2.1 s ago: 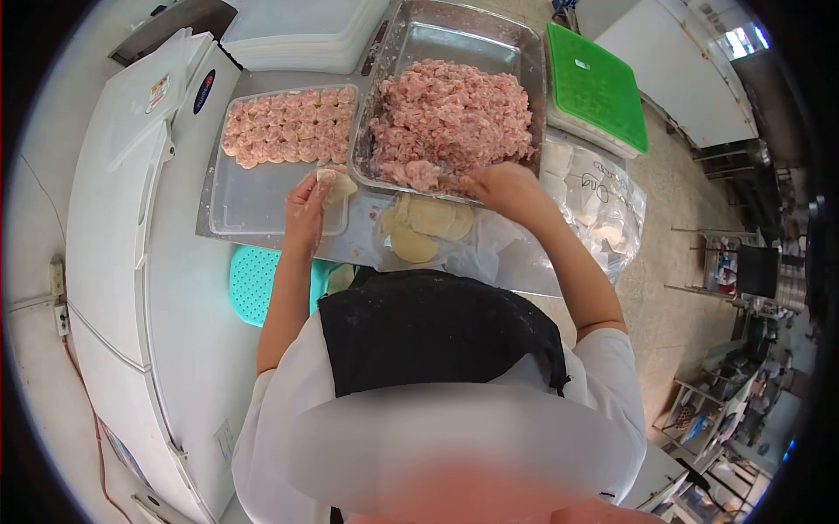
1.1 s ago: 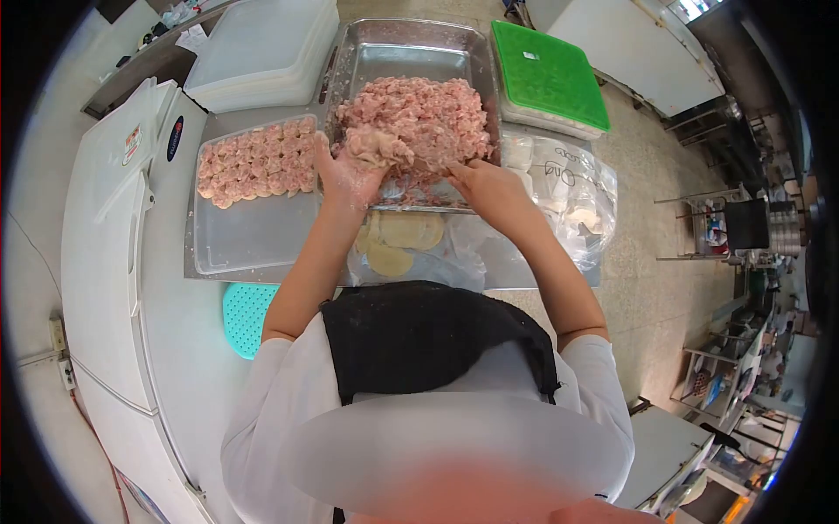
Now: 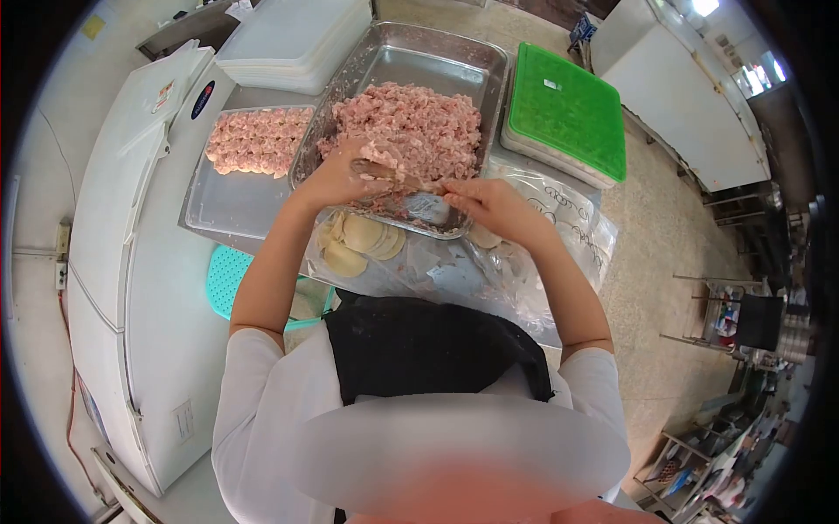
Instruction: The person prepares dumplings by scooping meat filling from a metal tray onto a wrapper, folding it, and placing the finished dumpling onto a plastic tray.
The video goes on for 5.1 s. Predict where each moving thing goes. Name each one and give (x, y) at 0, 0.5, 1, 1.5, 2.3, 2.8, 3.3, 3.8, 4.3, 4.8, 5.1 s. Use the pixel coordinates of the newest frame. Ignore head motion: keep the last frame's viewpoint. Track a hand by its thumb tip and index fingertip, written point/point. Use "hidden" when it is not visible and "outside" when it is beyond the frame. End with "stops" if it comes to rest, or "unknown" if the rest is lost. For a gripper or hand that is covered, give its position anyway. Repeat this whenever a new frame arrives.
metal spreading knife: (409, 181) (441, 157) (411, 176) (377, 187) (280, 171) (311, 187) (369, 196) (411, 201) (438, 211) (427, 197) (406, 202)
round dumpling wrapper: (376, 160) (360, 155) (366, 158) (355, 162) (218, 174) (215, 164) stops
round dumpling wrapper: hidden hidden hidden hidden hidden hidden hidden hidden (358, 237) (333, 222) (307, 209)
left hand: (386, 186)/(391, 160) (376, 179)/(370, 140) (382, 178)/(377, 156) (360, 191)/(366, 164) (207, 198)/(204, 178) (209, 174)/(198, 154) (214, 175)/(204, 152) (330, 236)/(334, 224) (362, 242)/(365, 234) (310, 199)/(325, 197) (287, 197)/(301, 189)
right hand: (451, 200)/(444, 188) (476, 182)/(477, 171) (450, 191)/(449, 175) (432, 212)/(430, 194) (295, 209)/(301, 194) (316, 240)/(320, 228) (391, 218)/(412, 222) (421, 220)/(422, 223) (465, 217)/(466, 218) (446, 200)/(451, 202) (437, 209)/(444, 211)

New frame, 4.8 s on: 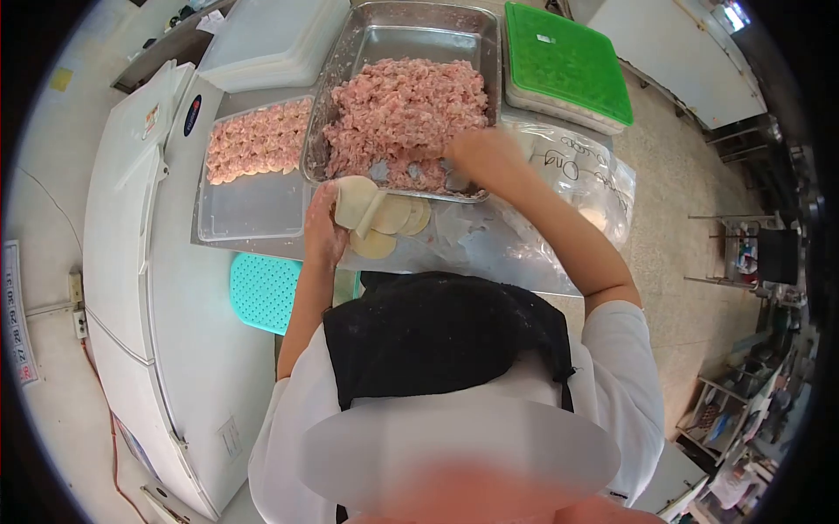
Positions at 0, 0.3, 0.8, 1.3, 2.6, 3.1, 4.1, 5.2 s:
metal spreading knife: (448, 162) (429, 171) (352, 157) (364, 182) (412, 136) (455, 134) (436, 87) (289, 178)
round dumpling wrapper: (357, 203) (327, 196) (254, 183) (323, 209) (348, 125) (395, 115) (382, 115) (260, 174)
left hand: (329, 184)/(344, 180) (304, 187)/(317, 177) (242, 177)/(249, 164) (324, 213)/(337, 202) (308, 98)/(353, 88) (405, 126)/(393, 77) (406, 129)/(397, 93) (272, 195)/(266, 157)
right hand: (469, 162)/(473, 164) (462, 172)/(468, 174) (381, 168)/(389, 166) (388, 188)/(406, 188) (448, 156)/(449, 139) (492, 142)/(482, 142) (490, 123)/(486, 104) (323, 198)/(327, 182)

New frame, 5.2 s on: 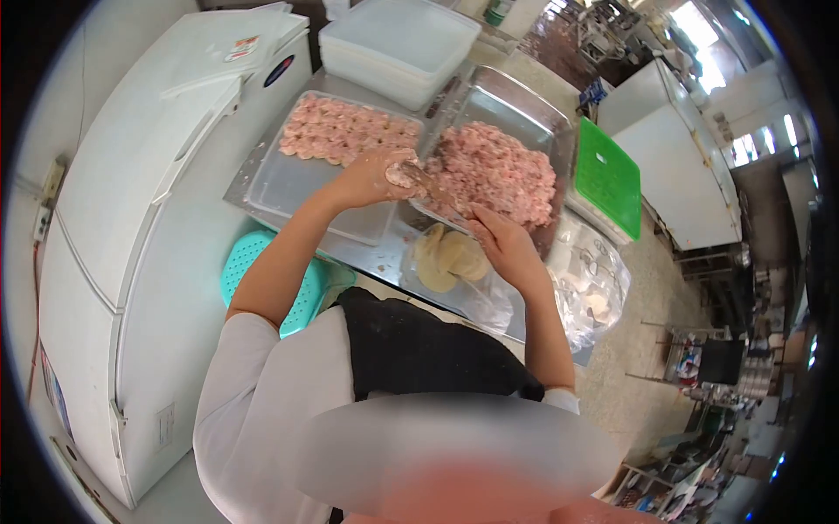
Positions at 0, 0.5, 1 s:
metal spreading knife: (439, 194) (486, 244) (494, 255)
round dumpling wrapper: (401, 174) (353, 185) (388, 186)
left hand: (412, 200)/(412, 162) (359, 201)/(358, 166) (382, 200)/(384, 175)
right hand: (472, 227)/(471, 214) (485, 282)/(483, 271) (494, 299)/(494, 289)

